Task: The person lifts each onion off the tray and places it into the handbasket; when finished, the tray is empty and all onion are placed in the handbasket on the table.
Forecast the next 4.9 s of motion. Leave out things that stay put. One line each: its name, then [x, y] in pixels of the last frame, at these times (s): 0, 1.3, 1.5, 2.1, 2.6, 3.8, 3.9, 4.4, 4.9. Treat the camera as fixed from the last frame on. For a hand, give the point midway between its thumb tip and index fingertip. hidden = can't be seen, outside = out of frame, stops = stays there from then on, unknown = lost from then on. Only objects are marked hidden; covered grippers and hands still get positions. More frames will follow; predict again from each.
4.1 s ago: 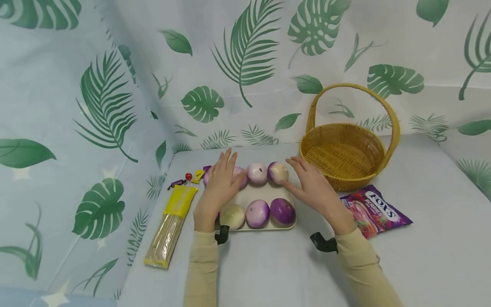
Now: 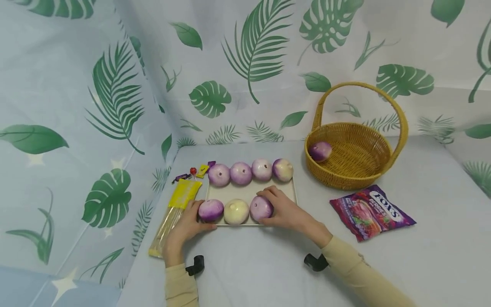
light purple onion: [261, 209] [335, 157] [335, 158] [349, 165] stops
cream-topped onion: [236, 211] [236, 211] [236, 211] [236, 211] [236, 211] [263, 191] [271, 186] [321, 154] [346, 142]
right hand: [267, 207] [340, 156] [341, 158] [326, 163] [268, 193] [273, 190] [281, 184] [329, 154] [358, 140]

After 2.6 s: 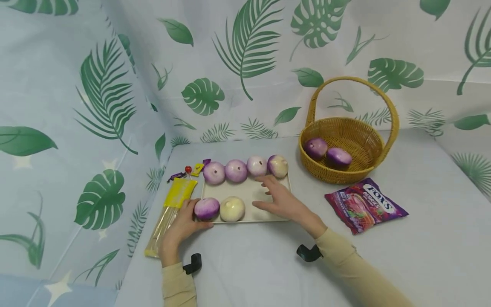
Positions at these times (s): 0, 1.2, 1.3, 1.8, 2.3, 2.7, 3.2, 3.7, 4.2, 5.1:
cream-topped onion: [232, 209] [258, 188] [266, 182] [315, 150] [339, 137] stops
purple and white onion: [206, 209] [206, 209] [206, 209] [206, 209] [206, 209] [206, 209] [206, 209] [206, 209] [206, 210] [252, 170]
right hand: [263, 190] [268, 187] [276, 181] [323, 150] [351, 135] [336, 144] [285, 166] [227, 201] [217, 210] [262, 172]

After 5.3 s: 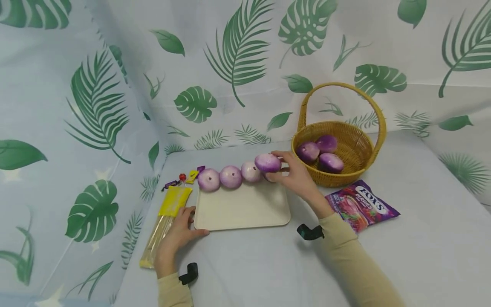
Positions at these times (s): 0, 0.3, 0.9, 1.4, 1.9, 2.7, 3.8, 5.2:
purple and white onion: [268, 163] [303, 149] [315, 162] stops
cream and purple onion: [271, 170] [271, 170] [271, 170] [271, 170] [272, 173] [302, 142] hidden [347, 152]
right hand: [278, 164] [312, 151] [329, 147] [287, 162] [279, 171] [310, 142] [342, 136] [263, 167]

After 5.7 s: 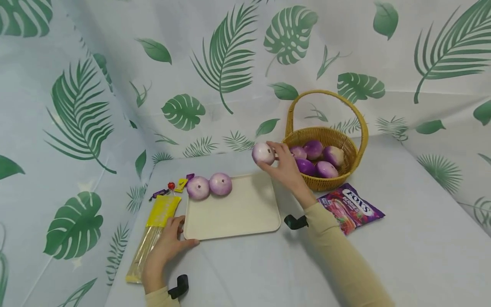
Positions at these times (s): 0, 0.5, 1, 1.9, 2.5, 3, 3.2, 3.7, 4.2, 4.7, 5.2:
pale lilac onion: [263, 153] [311, 136] [326, 135] [329, 138] stops
lilac onion: [220, 184] [220, 184] [220, 184] [220, 184] [218, 182] [231, 177] [245, 166] [302, 140] [312, 149] stops
right hand: [272, 154] [319, 133] [341, 126] [254, 165] [226, 182] [240, 176] [255, 166] [311, 140] [324, 142] [293, 150] [235, 172]

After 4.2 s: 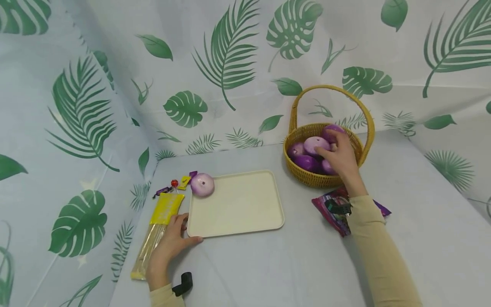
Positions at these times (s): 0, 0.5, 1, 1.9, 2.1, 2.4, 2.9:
lilac onion: [202, 185] [202, 185] [202, 185] [203, 184] [214, 179] [248, 157] [298, 134]
right hand: [329, 139] [297, 147] [238, 169] [211, 184] [223, 179] [258, 156] [304, 133]

